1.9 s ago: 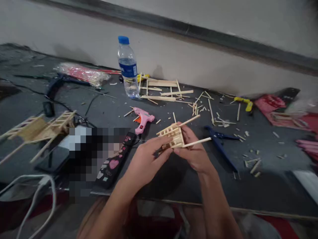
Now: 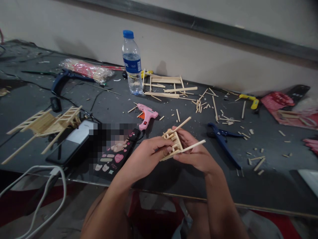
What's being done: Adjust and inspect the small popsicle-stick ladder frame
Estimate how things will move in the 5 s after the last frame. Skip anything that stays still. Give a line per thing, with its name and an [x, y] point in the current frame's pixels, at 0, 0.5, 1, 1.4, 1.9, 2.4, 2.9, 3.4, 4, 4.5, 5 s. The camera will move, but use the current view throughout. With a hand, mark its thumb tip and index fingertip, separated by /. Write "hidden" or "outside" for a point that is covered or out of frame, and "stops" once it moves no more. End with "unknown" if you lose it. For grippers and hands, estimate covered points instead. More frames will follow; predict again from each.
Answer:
small wooden stick ladder frame: [174, 142] [174, 142] [174, 140] [174, 137] [174, 137] [174, 136] [174, 136] [173, 135] [172, 125] [179, 130] [181, 132]
left hand: [172, 148]/[180, 146] [172, 149]/[181, 147] [169, 147]/[179, 141] [173, 153]/[179, 139] [174, 150]/[179, 138] [173, 150]/[179, 137] [173, 150]/[179, 136] [173, 148]/[178, 136] [178, 135]/[179, 126] [180, 136]/[185, 126] [181, 142]/[186, 128]
right hand: [175, 159]/[173, 129] [175, 158]/[172, 129] [175, 155]/[174, 127] [175, 150]/[172, 126] [175, 148]/[173, 126] [175, 148]/[174, 126] [174, 147]/[173, 126] [174, 146]/[173, 124] [178, 131]/[175, 120] [186, 131]/[182, 121] [188, 132]/[185, 123]

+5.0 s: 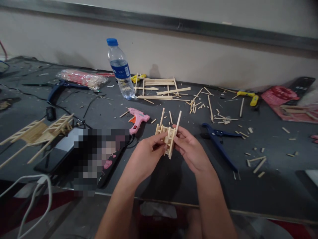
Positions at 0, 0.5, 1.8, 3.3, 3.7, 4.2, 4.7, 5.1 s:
left hand: [167, 147]/[174, 132] [171, 145]/[178, 134] [170, 143]/[177, 130] [172, 138]/[175, 132] stops

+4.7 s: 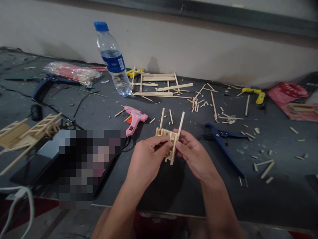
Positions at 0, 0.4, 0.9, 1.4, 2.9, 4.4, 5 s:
small wooden stick ladder frame: [168, 141] [169, 141] [171, 140] [173, 140] [184, 139] [200, 147] [191, 148]
left hand: [172, 143]/[174, 137] [171, 143]/[174, 137] [166, 140]/[168, 138] [157, 140]/[158, 136] [163, 160]/[158, 137] [146, 125]/[146, 137] [181, 148]/[182, 148]
right hand: [176, 142]/[174, 131] [177, 142]/[174, 132] [179, 141]/[176, 132] [184, 137]/[182, 131] [200, 137]/[197, 129] [213, 140]/[199, 131] [203, 139]/[194, 131]

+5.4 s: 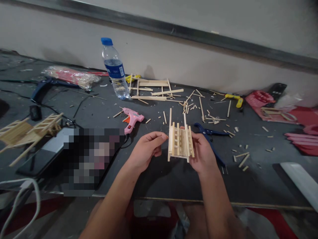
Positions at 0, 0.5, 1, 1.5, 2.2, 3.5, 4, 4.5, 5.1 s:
small wooden stick ladder frame: [180, 141] [179, 139] [185, 138] [186, 145] [183, 148] [178, 148] [184, 145] [187, 137] [189, 129]
left hand: [167, 136]/[167, 140] [163, 134]/[165, 136] [137, 121]/[139, 121] [144, 125]/[145, 121] [171, 140]/[172, 141] [165, 137]/[166, 141] [150, 126]/[148, 133] [189, 166]/[188, 156] [172, 137]/[176, 141]
right hand: [189, 133]/[183, 128] [188, 130]/[181, 128] [196, 132]/[191, 129] [195, 135]/[187, 131] [192, 137]/[185, 132] [186, 137]/[180, 133] [192, 134]/[185, 131] [198, 130]/[192, 127] [201, 127]/[199, 125]

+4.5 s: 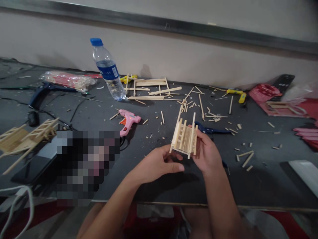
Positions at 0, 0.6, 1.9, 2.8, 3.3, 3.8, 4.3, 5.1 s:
small wooden stick ladder frame: [184, 138] [187, 129] [171, 149] [160, 145] [152, 154] [164, 150] [164, 153] [164, 148]
left hand: [186, 170]/[186, 158] [168, 138]/[172, 143] [151, 145]/[157, 144] [154, 133]/[159, 134] [152, 144]/[153, 147] [161, 141]/[161, 137] [152, 147]/[156, 147] unknown
right hand: [196, 130]/[190, 127] [200, 127]/[197, 124] [180, 138]/[177, 133] [171, 137]/[168, 132] [175, 142]/[172, 143] [171, 149]/[165, 146] [168, 149]/[166, 142] [169, 143]/[168, 136]

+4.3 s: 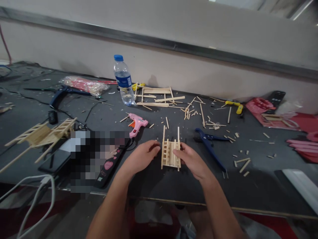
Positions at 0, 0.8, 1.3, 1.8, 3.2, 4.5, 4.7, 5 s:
small wooden stick ladder frame: [171, 153] [170, 148] [171, 149] [176, 150] [180, 144] stops
short wooden stick: [152, 125] hidden hidden hidden hidden [158, 175] [155, 162] [153, 161]
right hand: [174, 150]/[172, 144] [175, 144]/[173, 139] [174, 145]/[173, 139] [178, 146]/[180, 138] [183, 143]/[181, 135] [189, 144]/[182, 148] [176, 169]/[172, 178] [193, 147]/[185, 148]

